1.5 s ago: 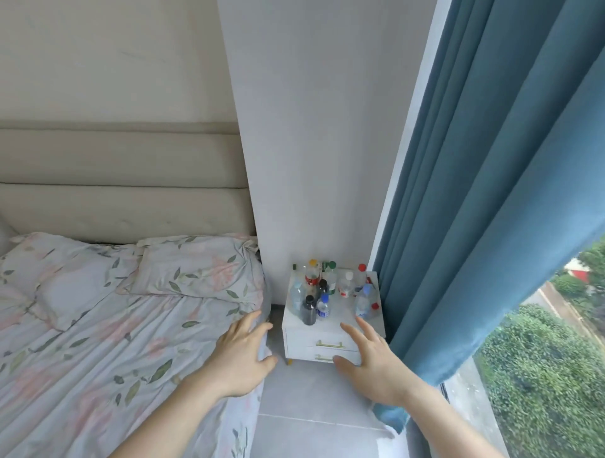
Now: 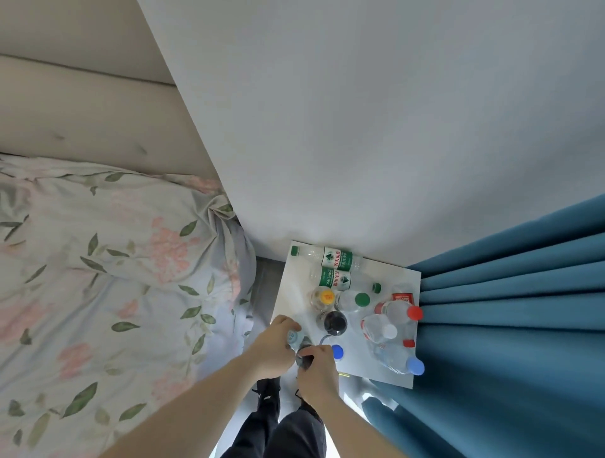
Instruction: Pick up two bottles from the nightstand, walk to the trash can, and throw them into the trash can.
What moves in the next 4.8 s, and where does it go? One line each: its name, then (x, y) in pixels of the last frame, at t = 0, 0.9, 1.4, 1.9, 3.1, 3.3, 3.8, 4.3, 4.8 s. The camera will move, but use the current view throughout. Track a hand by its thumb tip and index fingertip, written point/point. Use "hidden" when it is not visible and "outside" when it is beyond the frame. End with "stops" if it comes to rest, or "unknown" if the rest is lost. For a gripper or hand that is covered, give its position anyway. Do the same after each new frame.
clear bottle with pale blue cap: (295, 340) outside outside hidden hidden hidden hidden hidden hidden
dark bottle with black cap: (305, 355) (282, 415) outside hidden hidden hidden hidden hidden hidden
left hand: (283, 350)/(299, 331) outside outside unknown
right hand: (306, 369)/(300, 360) outside/(260, 443) outside unknown

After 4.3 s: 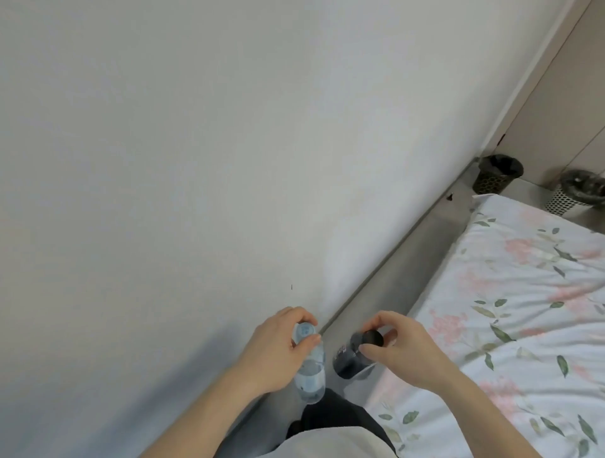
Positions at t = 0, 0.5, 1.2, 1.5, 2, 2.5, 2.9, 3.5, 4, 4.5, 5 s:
clear bottle with pale blue cap: (309, 365) (383, 256) (462, 174) (490, 152) (504, 132) (526, 117) (554, 109) (560, 102) (582, 96) outside outside
dark bottle with black cap: (356, 354) (432, 269) (495, 176) (524, 158) (558, 131) (572, 100) (600, 93) (601, 86) outside outside outside
left hand: (319, 332)/(318, 324) (394, 244)/(399, 238) (482, 147)/(488, 143) (513, 125)/(518, 122) (523, 107)/(528, 105) (549, 97)/(554, 96) (568, 86)/(572, 85) (577, 82)/(580, 84) (599, 77)/(601, 78) outside outside
right hand: (365, 349)/(365, 338) (437, 266)/(442, 258) (500, 170)/(505, 167) (539, 157)/(543, 153) (565, 125)/(570, 123) (573, 101)/(578, 97) (601, 92)/outside (600, 88)/outside outside outside outside

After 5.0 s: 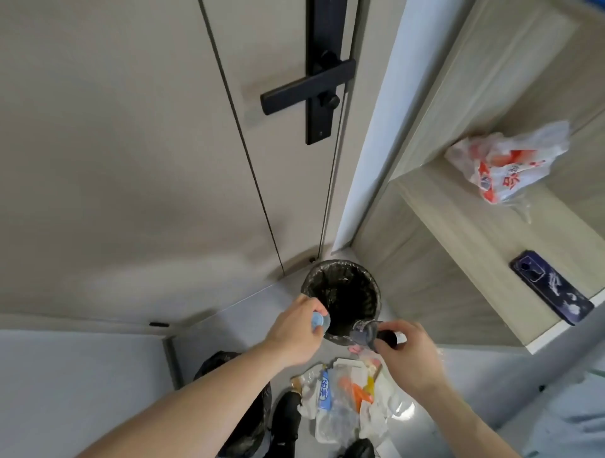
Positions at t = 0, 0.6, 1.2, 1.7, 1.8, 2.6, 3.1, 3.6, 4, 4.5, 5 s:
clear bottle with pale blue cap: (320, 322) (335, 302) (335, 296) (332, 291) (332, 291) (332, 291) (332, 291) (332, 291) hidden hidden hidden
dark bottle with black cap: (372, 334) (353, 305) (348, 303) (350, 302) (350, 302) (350, 302) hidden hidden hidden hidden hidden
left hand: (320, 321)/(325, 312) (335, 303)/(337, 297) (330, 299)/(336, 289) (332, 326)/(345, 318) (332, 345)/(346, 336) (343, 445)/(345, 429) outside unknown
right hand: (376, 340)/(373, 332) (356, 310)/(353, 303) (349, 309)/(348, 295) (366, 342)/(357, 328) (370, 364)/(360, 348) (428, 442)/(421, 409) outside unknown

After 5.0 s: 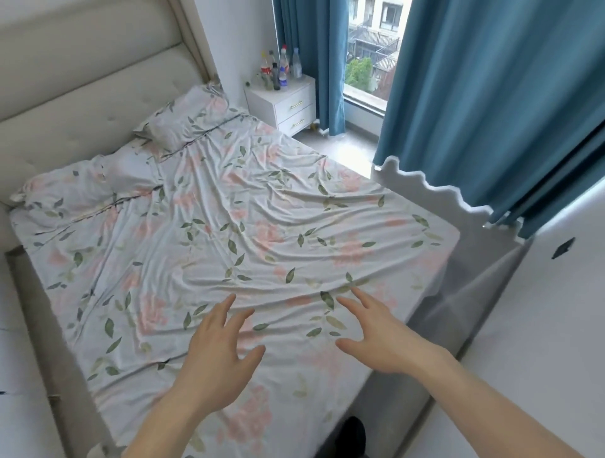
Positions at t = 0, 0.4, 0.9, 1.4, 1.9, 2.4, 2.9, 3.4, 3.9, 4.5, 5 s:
left hand: (262, 341)/(253, 305) (321, 289)/(315, 255) (393, 196)/(380, 174) (431, 137)/(412, 121) (444, 126)/(426, 114) (513, 80)/(489, 75) (486, 52)/(466, 47) (396, 32)/(380, 27) (351, 14)/(336, 11) (308, 6)/(297, 5) (274, 8)/(266, 9)
right hand: (337, 337)/(338, 291) (390, 303)/(394, 257) (445, 205)/(440, 177) (471, 143)/(459, 125) (490, 124)/(479, 109) (552, 82)/(538, 73) (523, 41)/(507, 33) (431, 14)/(418, 8) (376, 8)/(364, 5) (326, 1)/(316, 0) (300, 7)/(296, 7)

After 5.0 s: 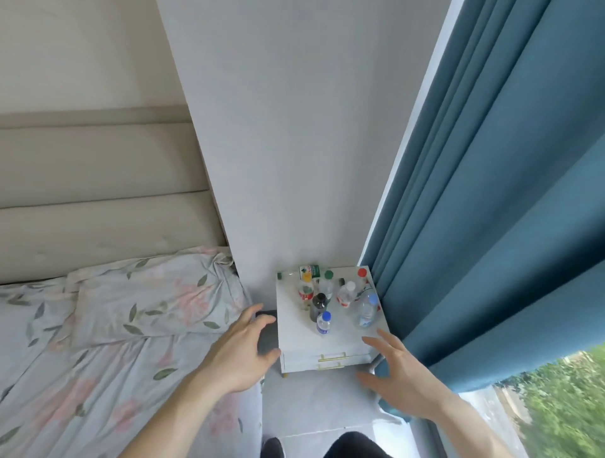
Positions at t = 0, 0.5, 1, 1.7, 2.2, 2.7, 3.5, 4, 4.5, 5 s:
clear bottle with yellow cap and red label: (306, 289) (306, 289) (306, 289) (306, 289) (305, 288) (293, 288) outside outside hidden hidden
clear water bottle with blue cap: (368, 311) (368, 311) (368, 311) (368, 314) (376, 320) (373, 331) outside outside hidden hidden
left hand: (278, 346)/(274, 315) (309, 288)/(303, 271) (324, 282)/(315, 272) (316, 280)/(309, 274) (310, 285)/(310, 277) (289, 279)/(294, 284) outside outside unknown
right hand: (359, 373)/(362, 338) (381, 306)/(382, 292) (374, 304)/(371, 292) (382, 312)/(374, 305) (383, 305)/(375, 298) (377, 318)/(371, 306) outside unknown

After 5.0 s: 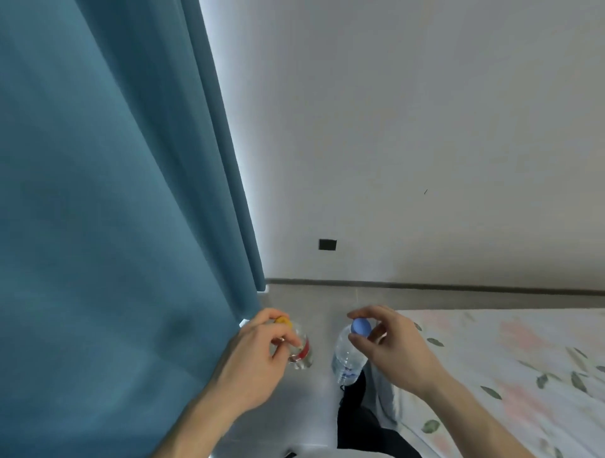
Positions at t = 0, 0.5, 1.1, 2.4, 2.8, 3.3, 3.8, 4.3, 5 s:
clear bottle with yellow cap and red label: (296, 345) (338, 228) (405, 164) outside outside outside outside outside outside
clear water bottle with blue cap: (351, 352) (372, 236) (426, 181) outside outside outside outside outside outside
left hand: (287, 339)/(300, 347) (323, 229)/(332, 227) (401, 164)/(410, 156) outside outside outside outside outside outside
right hand: (350, 334)/(348, 319) (370, 228)/(368, 221) (427, 176)/(428, 170) outside outside outside outside outside outside

